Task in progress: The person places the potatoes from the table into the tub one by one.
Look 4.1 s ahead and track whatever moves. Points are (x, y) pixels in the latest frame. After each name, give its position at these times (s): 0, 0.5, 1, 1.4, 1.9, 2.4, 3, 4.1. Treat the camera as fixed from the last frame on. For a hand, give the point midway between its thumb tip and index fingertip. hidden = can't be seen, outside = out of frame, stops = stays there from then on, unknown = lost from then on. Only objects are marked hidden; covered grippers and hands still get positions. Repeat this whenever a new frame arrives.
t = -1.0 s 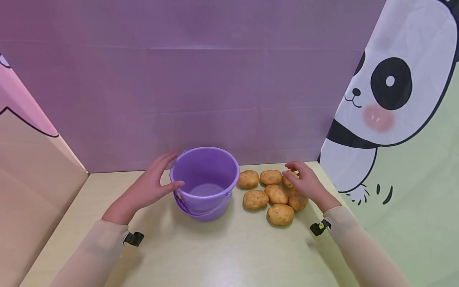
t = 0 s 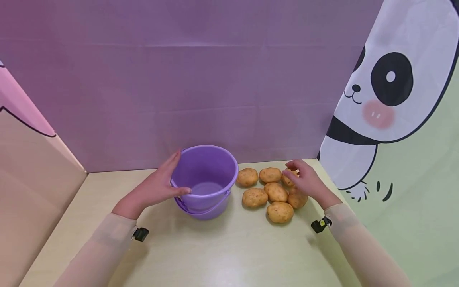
yellow-brown potato: (290, 178) (290, 178) (290, 178) (290, 178) (290, 176) (292, 170) (283, 162) (260, 153)
right hand: (277, 169) (280, 168) (280, 171) (279, 172) (279, 173) (280, 170) (271, 163) (250, 153)

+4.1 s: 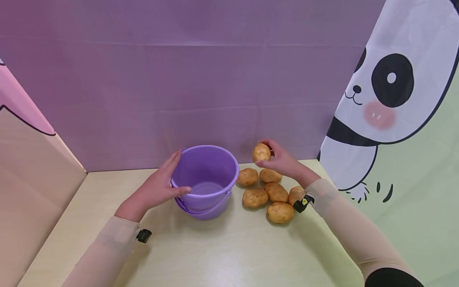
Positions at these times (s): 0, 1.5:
yellow-brown potato: (261, 153) (230, 150)
right hand: (250, 153) (221, 148)

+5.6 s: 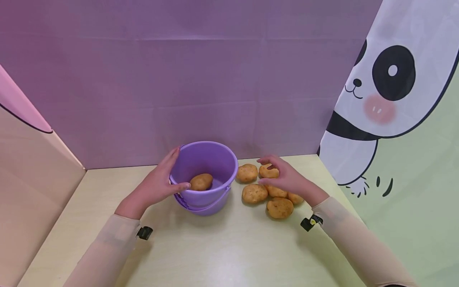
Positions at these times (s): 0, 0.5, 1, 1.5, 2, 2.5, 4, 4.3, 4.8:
yellow-brown potato: (296, 195) (296, 195) (296, 195) (296, 195) (296, 195) (297, 192) (291, 176) (284, 169) (266, 157)
right hand: (251, 171) (267, 176) (282, 180) (288, 184) (287, 185) (285, 186) (278, 172) (270, 166) (253, 156)

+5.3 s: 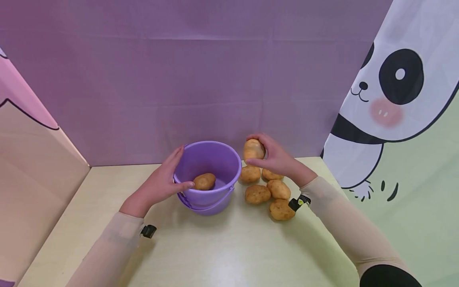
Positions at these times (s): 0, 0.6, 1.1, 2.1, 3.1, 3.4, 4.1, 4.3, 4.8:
yellow-brown potato: (253, 151) (237, 151) (227, 154) (222, 163) (220, 185) stops
right hand: (239, 151) (223, 150) (213, 152) (209, 154) (218, 153) (232, 157) (259, 184) (262, 189) (269, 198)

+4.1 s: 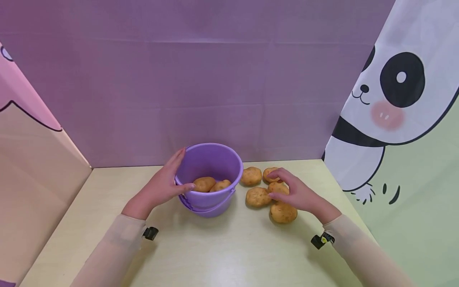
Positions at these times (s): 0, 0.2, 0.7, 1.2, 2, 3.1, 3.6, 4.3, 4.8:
yellow-brown potato: (283, 212) (283, 212) (283, 212) (283, 212) (283, 212) (280, 210) (273, 198) (257, 178) (245, 170)
right hand: (260, 186) (263, 191) (271, 200) (270, 206) (269, 212) (267, 209) (260, 197) (244, 179) (232, 172)

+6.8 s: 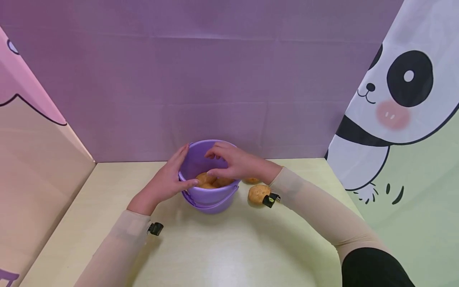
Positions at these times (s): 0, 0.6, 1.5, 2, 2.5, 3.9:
right hand: (203, 165) (205, 164) (247, 169) (257, 176) (257, 177) (247, 193)

